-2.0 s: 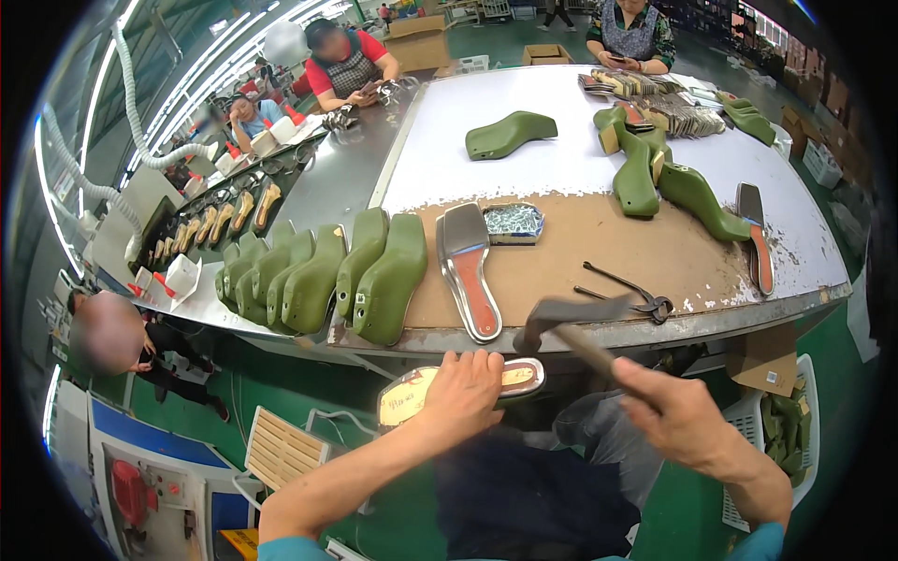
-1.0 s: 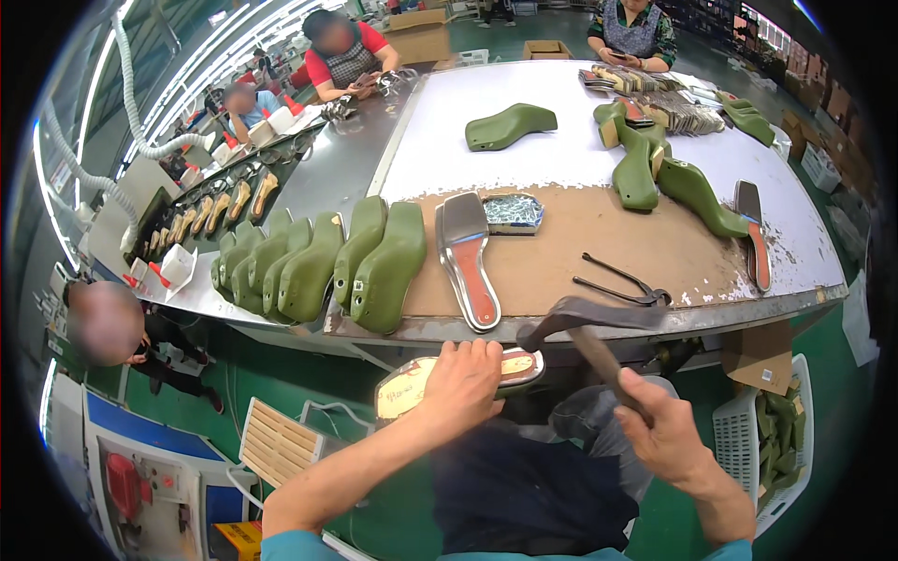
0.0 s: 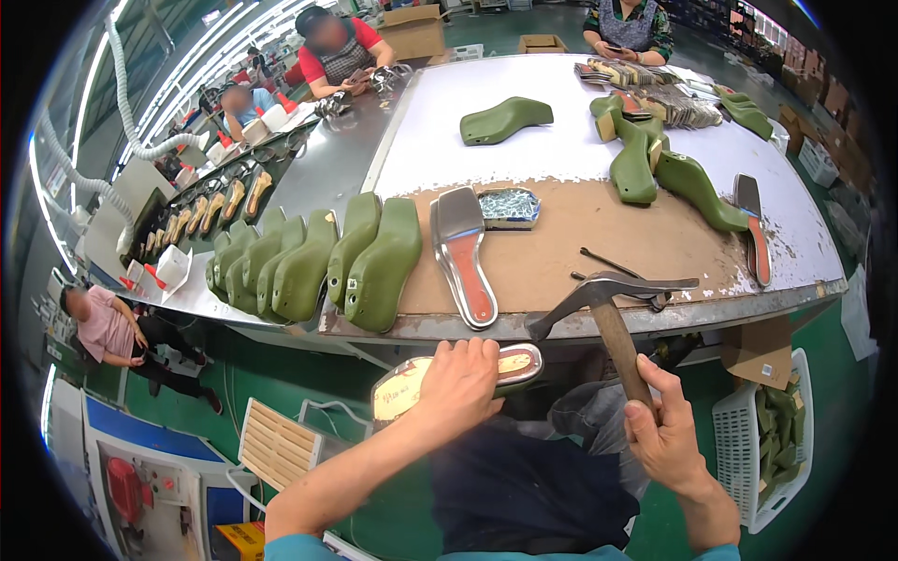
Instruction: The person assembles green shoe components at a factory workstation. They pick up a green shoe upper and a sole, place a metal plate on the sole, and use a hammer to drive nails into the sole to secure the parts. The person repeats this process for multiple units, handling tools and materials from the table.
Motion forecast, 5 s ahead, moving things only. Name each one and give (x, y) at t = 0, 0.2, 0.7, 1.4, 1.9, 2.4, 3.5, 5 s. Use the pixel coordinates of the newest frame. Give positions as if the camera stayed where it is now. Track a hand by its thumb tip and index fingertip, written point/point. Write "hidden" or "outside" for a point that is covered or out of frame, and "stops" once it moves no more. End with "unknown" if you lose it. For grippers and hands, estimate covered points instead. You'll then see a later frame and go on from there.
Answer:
cobbler's hammer with wooden handle: (615, 337) (649, 324) (560, 364) (637, 280) (674, 287) stops
green shoe last with attached insole: (455, 379) (454, 379) (452, 379) (452, 381) (460, 370) (376, 223) (440, 243) (440, 243)
green shoe last: (631, 164) (631, 164) (631, 164) (631, 164) (631, 164) (631, 164) (634, 146) (523, 393)
silver and orange insole: (462, 257) (462, 257) (462, 257) (462, 257) (462, 257) (500, 237) (595, 215) (595, 215)
silver and orange insole: (752, 229) (752, 229) (752, 229) (752, 229) (752, 229) (752, 229) (752, 229) (581, 371)
left hand: (494, 399)/(486, 360) (495, 398)/(485, 360) (500, 399)/(487, 358) (509, 399)/(491, 352) (487, 384)/(449, 335) (395, 234)/(338, 218) (466, 368)/(430, 338) (520, 387)/(563, 347)
right hand: (628, 409)/(638, 361) (642, 411)/(656, 360) (599, 421)/(601, 372) (673, 343)/(669, 305) (518, 306)/(525, 271) (524, 299)/(508, 269) (628, 177)/(643, 169) (582, 446)/(582, 361)

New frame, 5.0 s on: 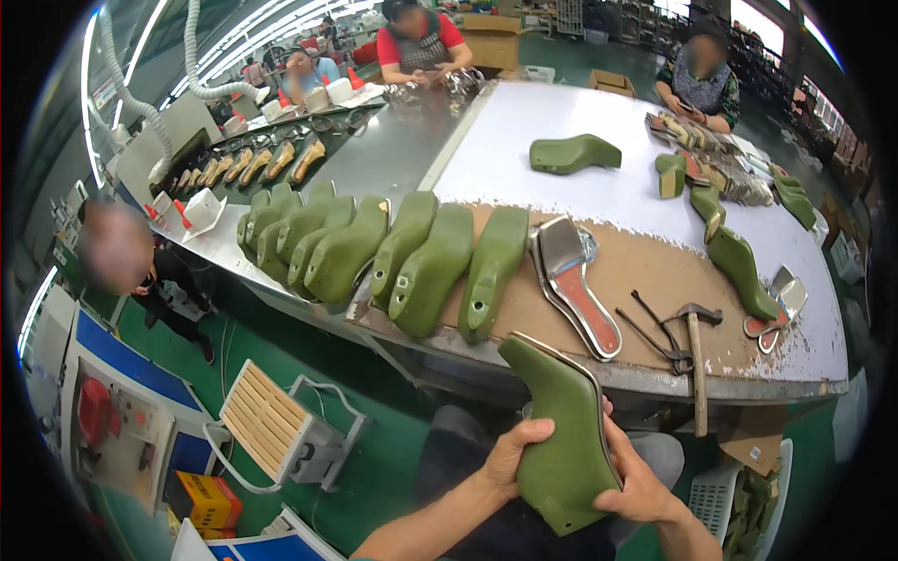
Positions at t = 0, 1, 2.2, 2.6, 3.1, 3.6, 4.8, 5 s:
cobbler's hammer with wooden handle: (697, 358) (697, 358) (697, 358) (697, 358) (697, 358) (697, 358) (603, 422) (643, 405)
green shoe last: (558, 435) (474, 397) (514, 388) (510, 390) (502, 394) (519, 388) (493, 405) (501, 397)
silver and orange insole: (603, 421) (465, 413) (504, 404) (498, 407) (488, 410) (500, 402) (479, 410) (487, 404)
small tin of nails: (585, 247) (585, 247) (567, 243) (562, 263) stops
left hand: (550, 426)/(592, 394) (403, 405)/(386, 375) (559, 255)/(551, 243) (552, 256)/(544, 255) (552, 255)/(543, 245) (523, 395)/(522, 389) (543, 413)/(539, 396) (525, 435)/(532, 386)
right hand: (591, 491)/(606, 411) (527, 427)/(504, 405) (518, 423)/(502, 399) (519, 424)/(499, 399) (524, 431)/(495, 397) (565, 423)/(576, 381) (626, 478)/(632, 443) (643, 475)/(660, 434)

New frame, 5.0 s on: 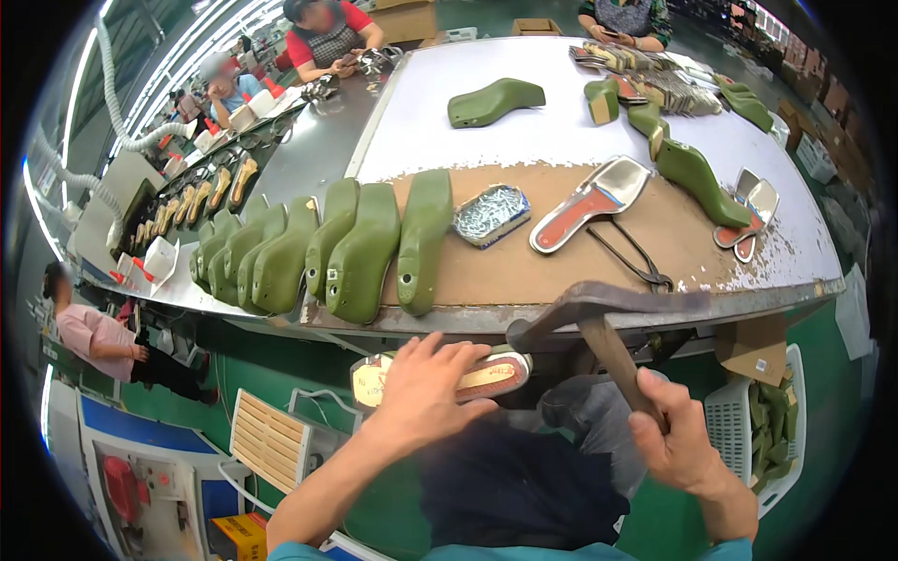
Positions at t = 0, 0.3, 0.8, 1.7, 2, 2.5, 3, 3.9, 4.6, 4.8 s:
cobbler's hammer with wooden handle: (609, 348) (607, 351) (600, 370) (675, 357) (592, 358) (606, 363) (552, 391) (710, 291) stops
green shoe last: (441, 370) (442, 371) (441, 372) (439, 373) (439, 375) (441, 375) (436, 381) (443, 380) (588, 361) (607, 316)
silver and orange insole: (441, 379) (442, 378) (441, 378) (439, 376) (439, 378) (441, 378) (436, 384) (440, 383) (550, 346) (578, 301)
left hand: (493, 402)/(486, 350) (489, 397)/(486, 350) (491, 398)/(486, 354) (494, 394)/(488, 349) (494, 397)/(488, 351) (495, 394)/(488, 349) (495, 394)/(486, 350) (490, 401)/(502, 345) (482, 437)/(476, 396) (329, 352)/(294, 327)
right hand: (628, 425)/(633, 378) (624, 418)/(638, 369) (626, 432)/(636, 388) (627, 427)/(635, 397) (610, 417)/(606, 383) (599, 438)/(618, 394) (582, 442)/(577, 407) (619, 383)/(617, 356) (618, 426)/(579, 383) (635, 379)/(616, 344)

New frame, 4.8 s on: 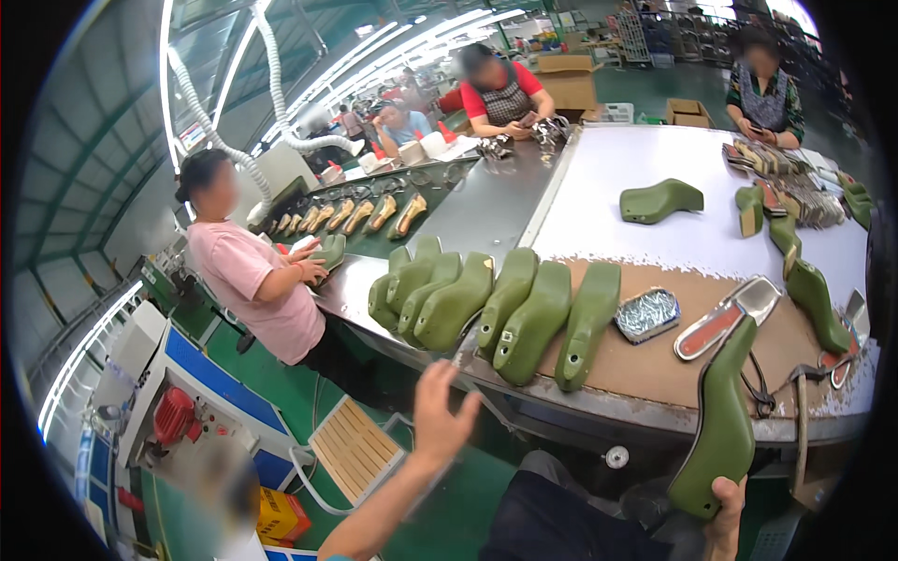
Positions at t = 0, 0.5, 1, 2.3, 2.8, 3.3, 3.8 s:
green shoe last: (718, 424) (708, 416) (706, 415) (685, 408) (679, 408) (680, 409) (674, 404)
silver and orange insole: (700, 407) hidden hidden hidden hidden hidden (651, 369)
green shoe last: (535, 323) (535, 323) (535, 323) (535, 323) (532, 311) (442, 283) (403, 272)
green shoe last: (507, 297) (507, 297) (507, 297) (507, 297) (504, 286) (420, 275) (383, 265)
green shoe last: (455, 303) (454, 300) (454, 298) (378, 253) (378, 253) (378, 253) hidden
green shoe last: (425, 293) (427, 287) (428, 285) (364, 266) hidden hidden hidden
left hand: (478, 398)/(454, 368) (452, 333)/(414, 320) (443, 328)/(417, 322) (538, 361)/(520, 340) (526, 354)/(500, 328) (423, 307)/(401, 303) (560, 359)/(545, 306)
right hand: (722, 481)/(717, 450) (713, 458)/(713, 438) (708, 460)/(712, 438) (680, 460)/(693, 429) (675, 460)/(689, 420) (676, 461)/(693, 422) (657, 467)/(689, 411)

